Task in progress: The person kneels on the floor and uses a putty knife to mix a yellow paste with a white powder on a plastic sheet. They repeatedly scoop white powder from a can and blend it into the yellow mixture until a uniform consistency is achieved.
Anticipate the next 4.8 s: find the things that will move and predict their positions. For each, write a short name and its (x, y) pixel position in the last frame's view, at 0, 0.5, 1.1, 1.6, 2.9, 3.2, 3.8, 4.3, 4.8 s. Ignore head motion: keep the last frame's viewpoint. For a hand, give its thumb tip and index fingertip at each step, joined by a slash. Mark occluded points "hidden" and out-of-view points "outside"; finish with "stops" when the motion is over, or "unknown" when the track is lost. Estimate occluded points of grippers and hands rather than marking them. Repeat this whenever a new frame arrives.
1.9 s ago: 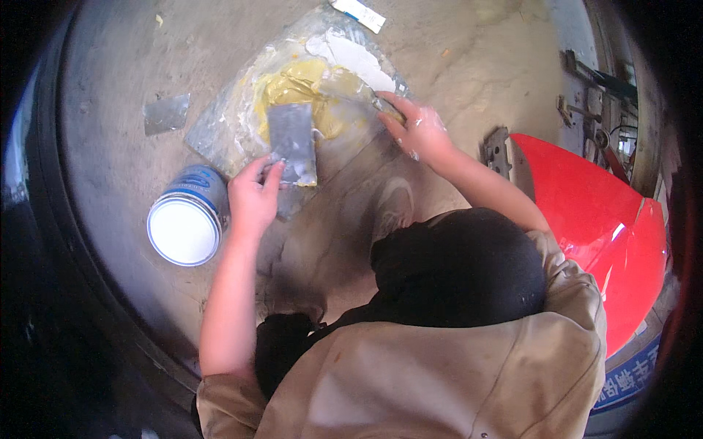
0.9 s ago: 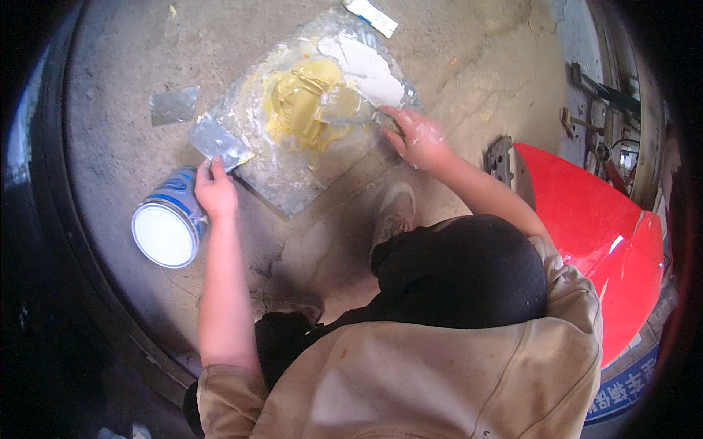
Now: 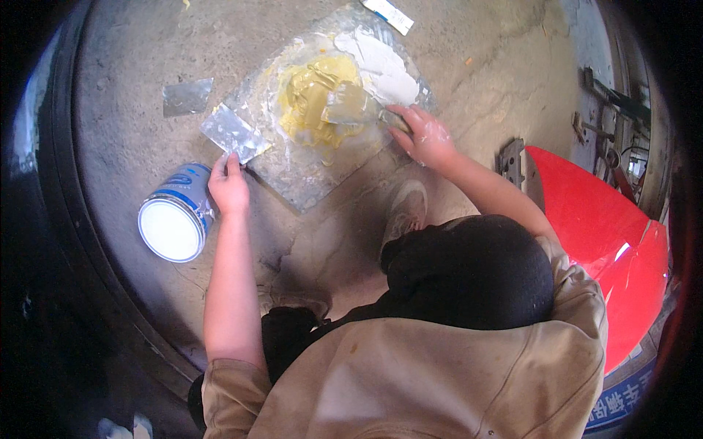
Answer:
putty knife with wooden handle: (367, 110) (348, 128) (357, 109) (368, 117) (347, 95) (340, 97) (414, 142) (415, 89) (374, 36)
rectangular metal scraper smeared with paste: (234, 134) (255, 120) (285, 125) (285, 131) (238, 133) (233, 132) (242, 134) stops
left hand: (233, 156)/(233, 154) (275, 133)/(274, 132) (305, 144)/(301, 141) (268, 147)/(264, 144) (234, 156)/(236, 156) (232, 156)/(232, 154) (240, 154)/(239, 153) stops
right hand: (394, 130)/(391, 108) (374, 153)/(367, 127) (378, 139)/(375, 112) (400, 141)/(388, 116) (388, 125)/(367, 101) (382, 129)/(364, 105) (424, 159)/(412, 168) (436, 105)/(437, 118) (403, 33)/(402, 33)

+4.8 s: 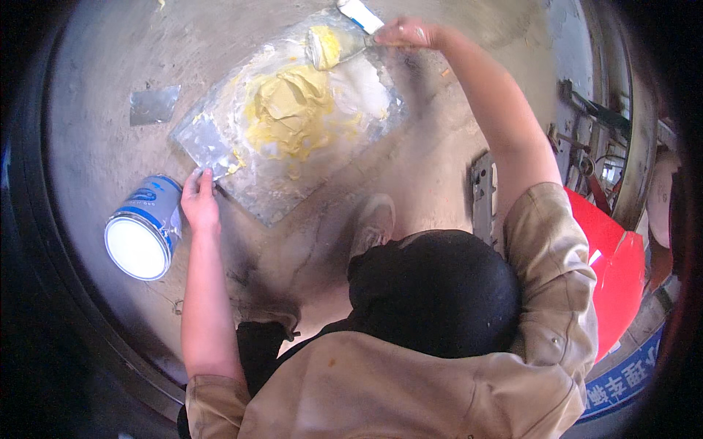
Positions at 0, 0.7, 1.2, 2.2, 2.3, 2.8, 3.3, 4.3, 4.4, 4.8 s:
putty knife with wooden handle: (349, 44) (318, 115) (330, 133) (303, 106) (316, 121) (344, 132) (375, 136) (314, 127) (310, 116) (296, 118)
right hand: (380, 43)/(379, 42) (365, 156)/(341, 127) (361, 152)/(338, 132) (349, 145)/(324, 121) (355, 153)/(333, 130) (369, 160)/(362, 135) (394, 151)/(388, 160) (347, 151)/(325, 124) (341, 141)/(318, 116) (342, 152)/(321, 127)

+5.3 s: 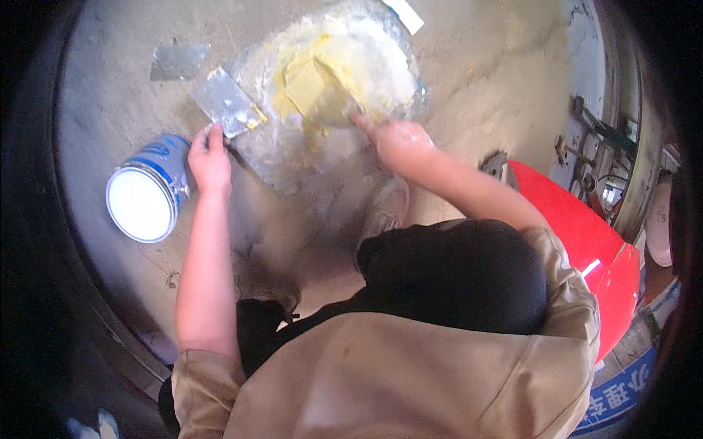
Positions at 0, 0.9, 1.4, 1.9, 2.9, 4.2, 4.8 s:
putty knife with wooden handle: (344, 111) (331, 103) (360, 111) (355, 112) (368, 112) (397, 117) (354, 106)
rectangular metal scraper smeared with paste: (227, 102) (212, 92) (213, 119) (225, 121) (272, 106) (320, 151) (245, 111)
left hand: (217, 126)/(221, 126) (203, 118)/(210, 117) (208, 139)/(201, 142) (217, 141)/(211, 144) (264, 125)/(255, 126) (305, 165)/(304, 163) (236, 131)/(235, 130)
right hand: (372, 132)/(351, 109) (372, 121)/(349, 100) (393, 141)/(378, 115) (385, 142)/(372, 116) (400, 143)/(386, 117) (415, 149)/(411, 123) (372, 141)/(368, 116)

